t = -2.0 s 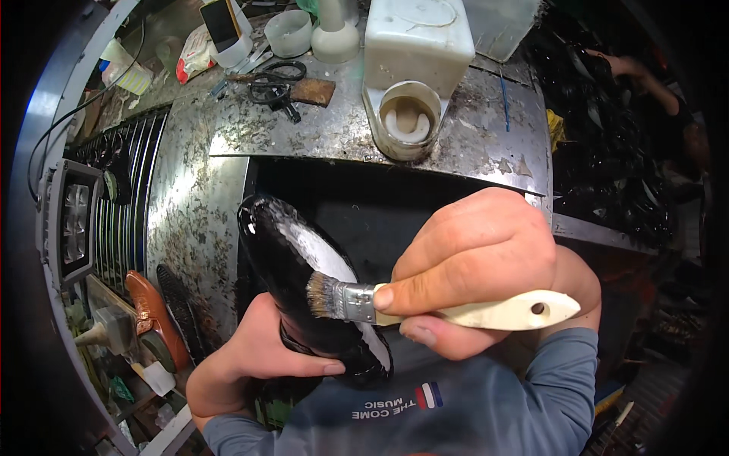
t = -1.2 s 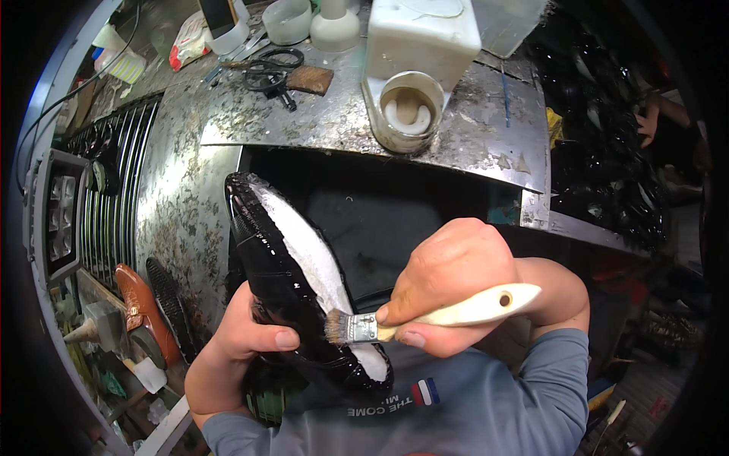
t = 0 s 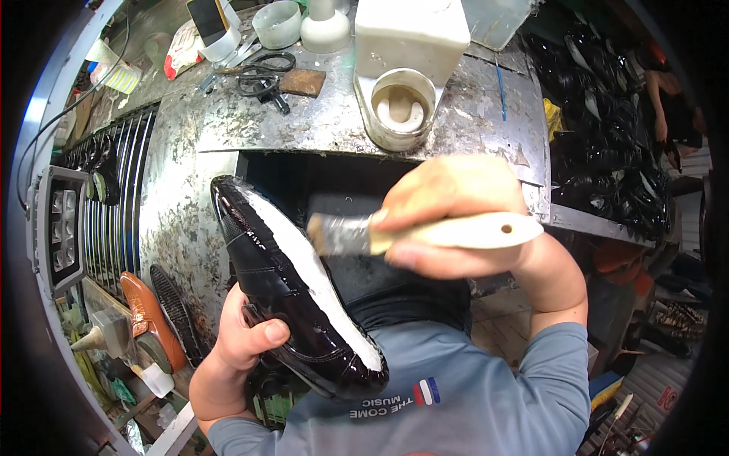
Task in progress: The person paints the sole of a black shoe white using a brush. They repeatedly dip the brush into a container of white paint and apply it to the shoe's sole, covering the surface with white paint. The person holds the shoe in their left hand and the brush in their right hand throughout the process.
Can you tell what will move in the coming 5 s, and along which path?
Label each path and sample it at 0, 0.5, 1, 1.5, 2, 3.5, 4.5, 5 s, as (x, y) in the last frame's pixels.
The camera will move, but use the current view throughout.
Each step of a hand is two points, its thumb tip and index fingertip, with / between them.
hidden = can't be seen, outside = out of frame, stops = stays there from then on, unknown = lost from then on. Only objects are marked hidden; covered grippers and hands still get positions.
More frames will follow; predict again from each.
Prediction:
paintbrush with cream handle: (421, 234) (418, 301) (440, 342) (454, 349) (431, 333) (446, 201) (475, 179) (455, 181)
black shoe with white underside: (296, 287) (290, 285) (288, 285) (318, 296) (319, 316) (288, 290) (121, 179) (120, 182)
left hand: (283, 327)/(299, 272) (278, 323)/(292, 268) (261, 294)/(287, 259) (269, 259)/(314, 242) (338, 271)/(399, 279) (234, 290)/(277, 245) (119, 173)/(101, 180) (111, 177)/(96, 184)
right hand: (393, 244)/(388, 216) (377, 315)/(380, 305) (402, 355)/(394, 344) (408, 356)/(398, 350) (382, 346)/(370, 347) (448, 222)/(418, 192) (480, 181)/(473, 173) (455, 192)/(438, 171)

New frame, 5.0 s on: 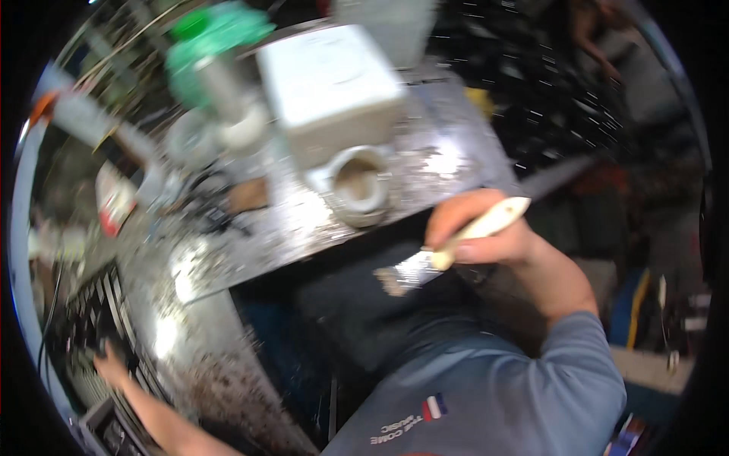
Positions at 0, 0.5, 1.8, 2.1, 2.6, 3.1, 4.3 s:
paintbrush with cream handle: (453, 247) (570, 106) (459, 268) (458, 188) (419, 167) (422, 183) (501, 350)
black shoe with white underside: hidden hidden (455, 361) (382, 377) (365, 391) (367, 415) (377, 397)
left hand: (106, 339)/(96, 349) (168, 344)/(149, 332) (425, 421)/(436, 324) (401, 421)/(379, 351) (393, 428)/(364, 368) (358, 396)/(333, 366) (360, 412)/(380, 408)
right hand: (458, 258)/(434, 244) (551, 103)/(562, 91) (455, 355)/(442, 279) (439, 207)/(429, 181) (401, 176)/(399, 166) (408, 191)/(405, 177) (486, 370)/(474, 365)

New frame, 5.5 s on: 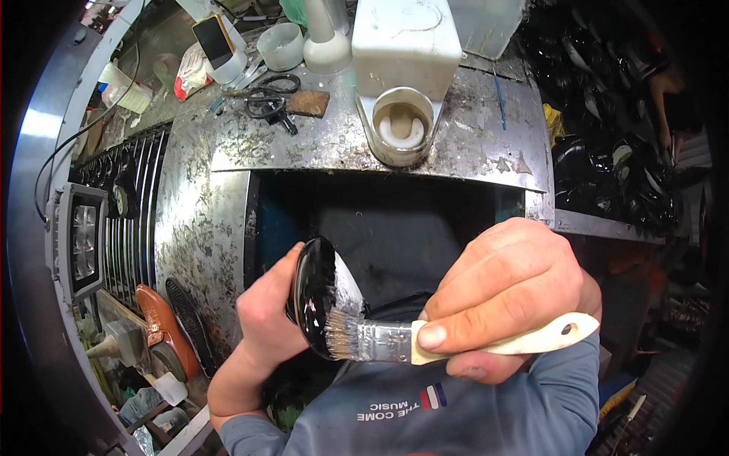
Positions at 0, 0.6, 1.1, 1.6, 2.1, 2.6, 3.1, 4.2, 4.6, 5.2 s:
paintbrush with cream handle: (456, 341) (440, 307) (424, 299) (431, 312) (441, 127) (443, 174) (418, 298) (440, 349) (414, 326) (373, 288)
black shoe with white underside: (326, 296) (324, 297) (326, 295) (320, 295) (316, 300) (308, 298) (314, 297) (335, 303) (320, 338) (316, 349)
left hand: (334, 299)/(306, 249) (355, 369)/(355, 309) (331, 355)/(352, 297) (302, 330)/(333, 283) (289, 322)/(309, 283) (280, 318)/(303, 276) (286, 319)/(311, 282) (293, 269)/(348, 258) (315, 261)/(372, 254) (345, 234)/(403, 237)
right hand: (443, 362)/(428, 337) (413, 311)/(392, 297) (396, 305)/(389, 292) (407, 323)/(399, 308) (427, 125)/(430, 120) (420, 189)/(413, 159) (379, 310)/(381, 299) (397, 355)/(384, 352) (376, 345)/(360, 345) (380, 318)/(379, 311)

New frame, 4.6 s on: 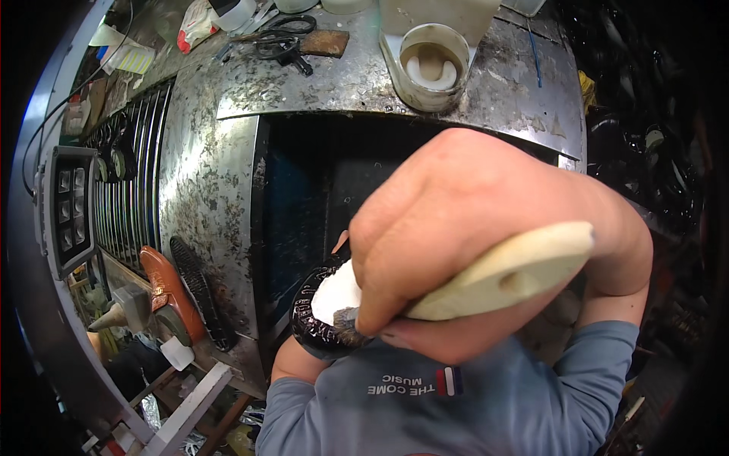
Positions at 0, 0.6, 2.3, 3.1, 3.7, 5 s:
paintbrush with cream handle: (456, 296) (403, 245) (514, 140) (666, 164) (654, 127) hidden
black shoe with white underside: (333, 299) (328, 312) (148, 138) hidden hidden hidden
left hand: (331, 212)/(394, 206) (366, 182)/(428, 190) (143, 140)/(126, 150) (162, 150)/(143, 148) (220, 273)/(210, 261) (517, 300)/(518, 217)
right hand: (405, 317)/(387, 318) (409, 282)/(408, 273) (512, 150)/(499, 133) (659, 146)/(657, 137) (640, 114)/(657, 116) unknown

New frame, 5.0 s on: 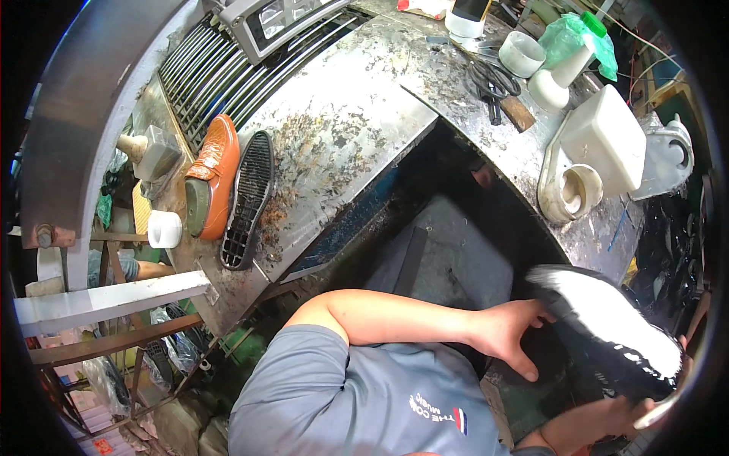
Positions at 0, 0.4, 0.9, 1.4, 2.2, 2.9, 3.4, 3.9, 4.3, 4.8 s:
paintbrush with cream handle: hidden (614, 323) (605, 255) (615, 220) (600, 236) (557, 289) (551, 300) (554, 352) (560, 364) (582, 355)
black shoe with white underside: hidden (447, 251) (416, 288) (417, 284) (448, 305) (458, 281) (467, 284) (452, 267) (440, 255) (438, 264)
left hand: (526, 377)/(552, 322) (449, 315)/(468, 251) (384, 321)/(437, 276) (387, 322)/(434, 276) (443, 286)/(463, 230) (422, 296)/(469, 306) (426, 314)/(477, 310) (426, 242)/(460, 242) (425, 217)/(451, 194) (436, 248)/(448, 195)

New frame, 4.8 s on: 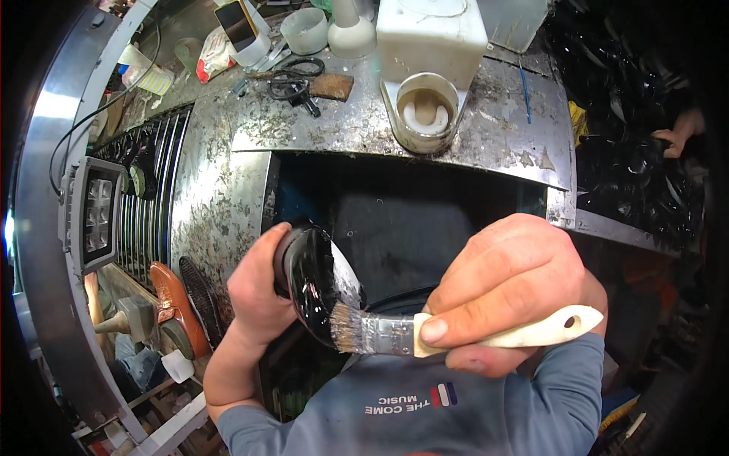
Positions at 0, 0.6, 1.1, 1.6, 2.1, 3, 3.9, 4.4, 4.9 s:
paintbrush with cream handle: (461, 334) (439, 286) (432, 281) (436, 306) (464, 111) (422, 268) (470, 339) (456, 321) (390, 281)
black shoe with white underside: (322, 283) (320, 274) (327, 282) (332, 287) (330, 290) (331, 290) (338, 296) (350, 296) (312, 334)
left hand: (318, 269)/(284, 227) (358, 350)/(343, 278) (336, 336)/(344, 278) (296, 306)/(334, 271) (297, 307)/(319, 265) (302, 308)/(328, 263) (290, 263)/(338, 247) (347, 256)/(399, 261) (384, 273)/(429, 299)
right hand: (440, 354)/(428, 328) (411, 293)/(386, 278) (401, 289)/(391, 276) (411, 314)/(405, 306) (457, 110)/(460, 103) (379, 282)/(372, 258) (429, 355)/(423, 345) (410, 333)/(402, 330) (381, 316)/(376, 312)

